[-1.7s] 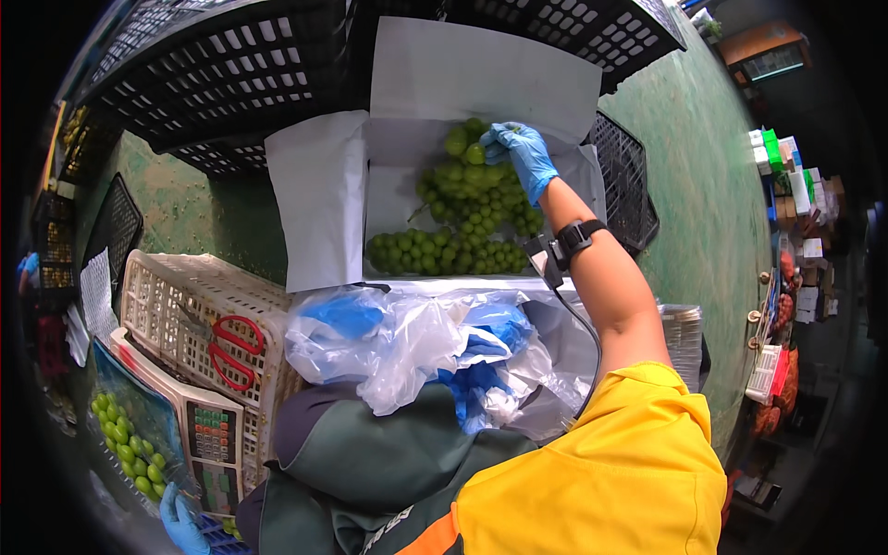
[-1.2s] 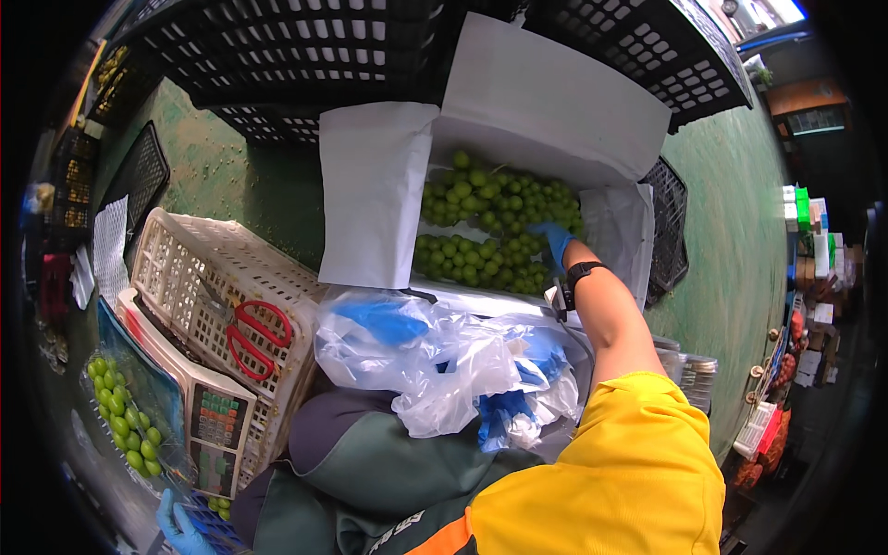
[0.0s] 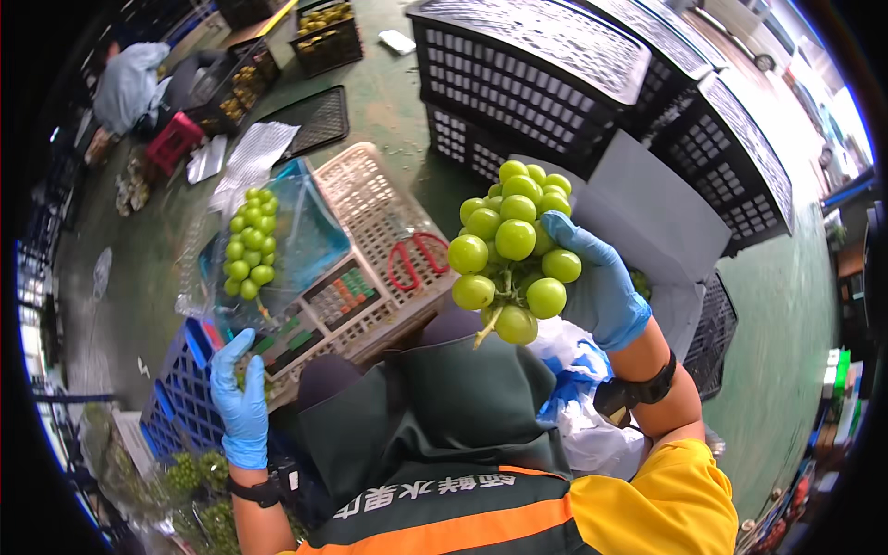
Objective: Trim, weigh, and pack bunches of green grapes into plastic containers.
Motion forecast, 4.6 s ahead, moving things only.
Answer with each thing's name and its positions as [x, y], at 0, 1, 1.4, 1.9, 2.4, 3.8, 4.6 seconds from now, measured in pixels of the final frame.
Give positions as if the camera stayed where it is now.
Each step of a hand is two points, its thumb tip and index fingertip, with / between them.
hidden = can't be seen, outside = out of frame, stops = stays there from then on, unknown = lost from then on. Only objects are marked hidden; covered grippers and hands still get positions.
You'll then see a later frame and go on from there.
red-handled scissors: [413, 253] [413, 253] [413, 253] [413, 253] [419, 252] [255, 296] [283, 343]
plump green grape bunch: [513, 247] [268, 246] [268, 246] [261, 256] [252, 257] [229, 264] [211, 286]
left hand: [255, 361]/[247, 337] [196, 363]/[191, 349] [178, 325]/[191, 312] [260, 295]/[235, 266] [251, 307]/[233, 278] [244, 308]/[231, 292] [286, 339]/[304, 318]
right hand: [564, 219]/[515, 214] [296, 207]/[304, 210] [293, 193]/[295, 182] [371, 202]/[381, 183] [425, 262]/[430, 228] [246, 286]/[281, 309] [279, 336]/[296, 331]

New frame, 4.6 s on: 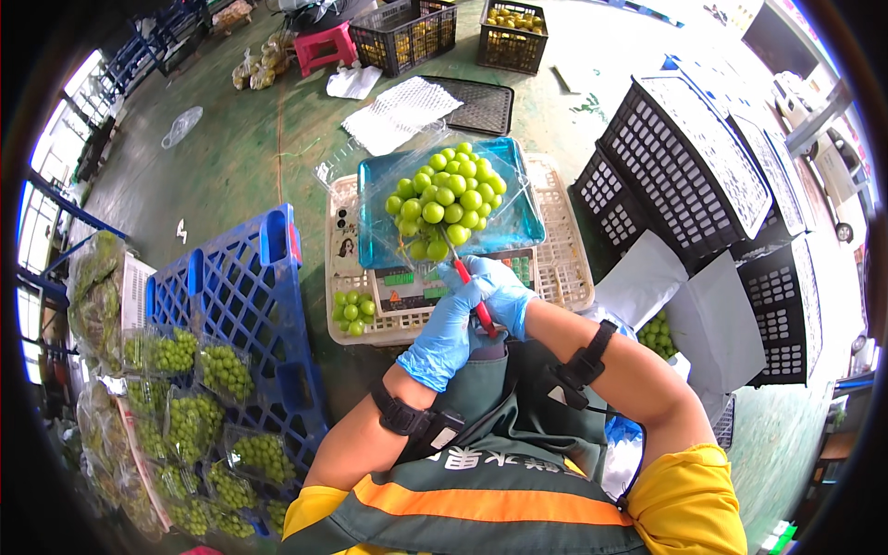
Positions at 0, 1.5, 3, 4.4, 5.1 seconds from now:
red-handled scissors: [469, 286] [442, 277] [508, 233] [427, 263] [459, 275]
plump green grape bunch: [455, 198] [455, 198] [448, 192] [434, 194] [434, 194]
left hand: [481, 284]/[485, 274] [458, 259]/[464, 260] [415, 224]/[407, 227] [442, 255]/[443, 251] [422, 263]/[429, 272]
right hand: [443, 277]/[452, 281] [433, 266]/[439, 269] [475, 219]/[491, 256] [412, 265]/[430, 267] [430, 275]/[445, 286]

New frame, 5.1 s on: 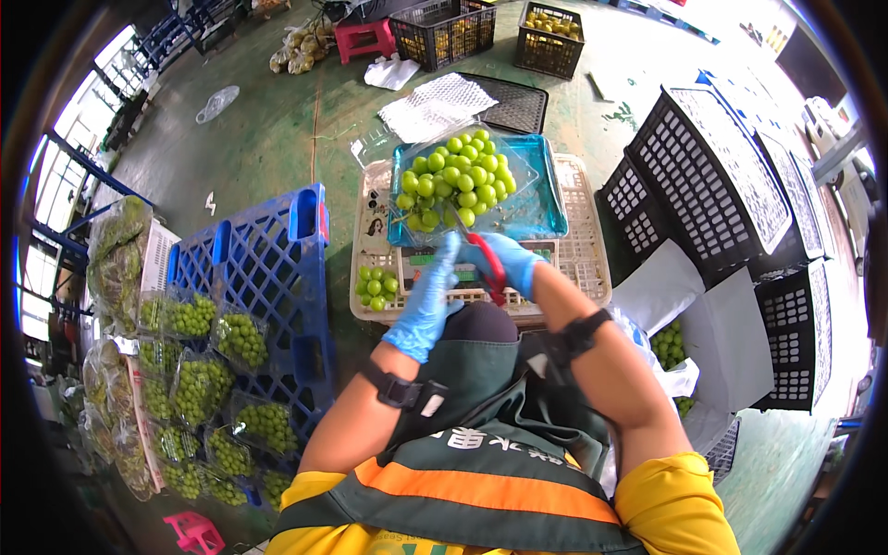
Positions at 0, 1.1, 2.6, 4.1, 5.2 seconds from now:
red-handled scissors: [481, 257] [577, 272] [586, 273] stops
plump green grape bunch: [462, 176] [462, 176] [459, 166] [467, 177] [249, 419]
narrow green grape bunch: [426, 166] [426, 166] [435, 149] [448, 156] [236, 410]
clear plastic clamshell container: [455, 173] [455, 173] [449, 168] [461, 184] [246, 419]
small green grape sprig: hidden [340, 258] [373, 250] stops
left hand: [447, 242]/[453, 252] [322, 247]/[323, 256] [392, 165]/[391, 155] [383, 224]/[390, 223] [267, 427]/[266, 419]
right hand: [454, 256]/[467, 269] [595, 274]/[600, 264] [468, 212]/[472, 169] [526, 194]/[515, 191] [600, 297]/[590, 291]

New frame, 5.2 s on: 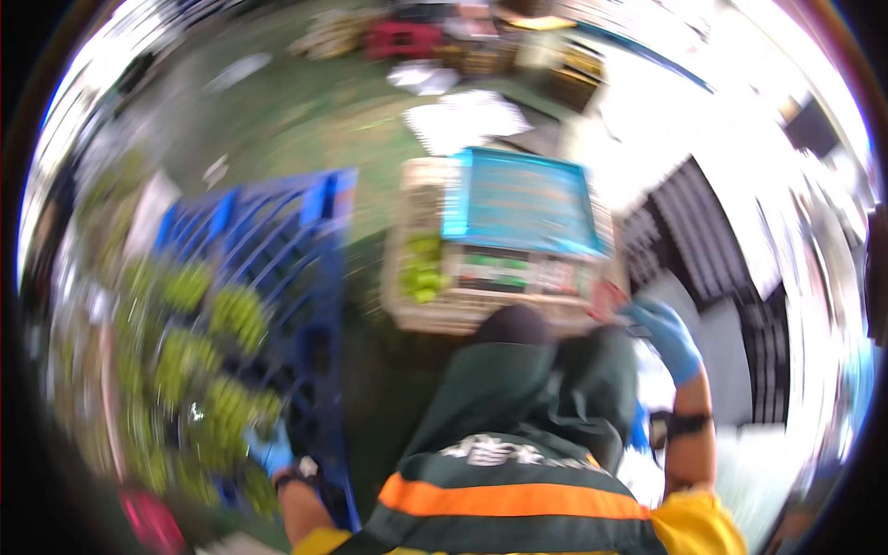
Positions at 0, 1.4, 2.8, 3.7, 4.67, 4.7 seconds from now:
clear plastic clamshell container: hidden [634, 542] [543, 135] [528, 194] [531, 203] [531, 204]
tapered green grape bunch: hidden hidden hidden [657, 367] [631, 174] [625, 164]
left hand: [258, 425]/[256, 415] [579, 329]/[583, 318] [556, 205]/[543, 179] [511, 303]/[504, 282] [511, 243]/[527, 235] [513, 245]/[529, 239]
right hand: [640, 313]/[629, 308] [638, 497]/[632, 500] [729, 327]/[726, 316] [665, 377]/[670, 366] [684, 185]/[678, 188] [667, 176]/[659, 181]

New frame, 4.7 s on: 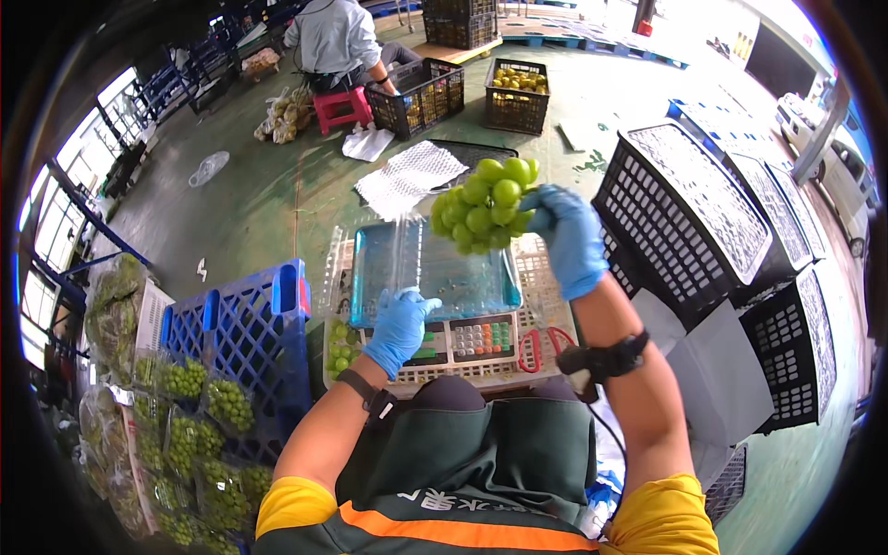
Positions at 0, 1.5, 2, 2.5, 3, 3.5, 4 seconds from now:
small green grape cluster: [341, 359] [341, 359] [341, 359] [340, 363] [413, 288] stops
tapered green grape bunch: [484, 205] [440, 248] stops
left hand: [419, 313]/[437, 302] [325, 330]/[324, 314] [342, 335]/[326, 311] [339, 367]/[332, 350] [397, 302]/[415, 277] [305, 318]/[305, 305] [352, 330]/[348, 313]
right hand: [548, 197]/[535, 208] outside [494, 443]/[470, 414] [525, 440]/[505, 419] [544, 446]/[525, 428] [555, 428]/[535, 416] [536, 419]/[520, 408]

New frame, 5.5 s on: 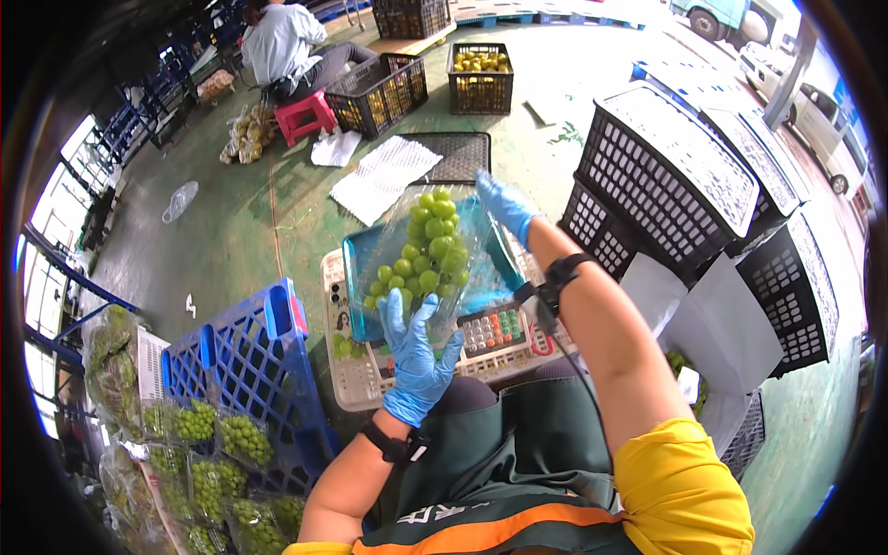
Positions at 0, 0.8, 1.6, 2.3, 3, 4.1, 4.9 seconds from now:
red-handled scissors: hidden hidden [538, 320] [571, 312] [481, 359] [434, 322] [446, 326]
small green grape cluster: [398, 282] [365, 281] [362, 274] stops
small green grape sprig: [348, 347] hidden [349, 343] [330, 324] [395, 285] [437, 276] [437, 276]
clear plastic clamshell container: [419, 264] [403, 272] [402, 261] stops
tapered green grape bunch: [437, 239] [420, 262] [423, 252] stops
left hand: [451, 338]/[428, 300] [377, 311]/[339, 280] [352, 352]/[343, 336] [309, 325]/[328, 312] [373, 280]/[379, 270] [435, 314]/[433, 298] [458, 307]/[470, 297]
right hand: [477, 189]/[477, 182] [462, 254]/[467, 229] [549, 324]/[550, 301] [574, 316]/[568, 296] [477, 369]/[466, 342] [420, 316]/[436, 307] [453, 309]/[461, 304]

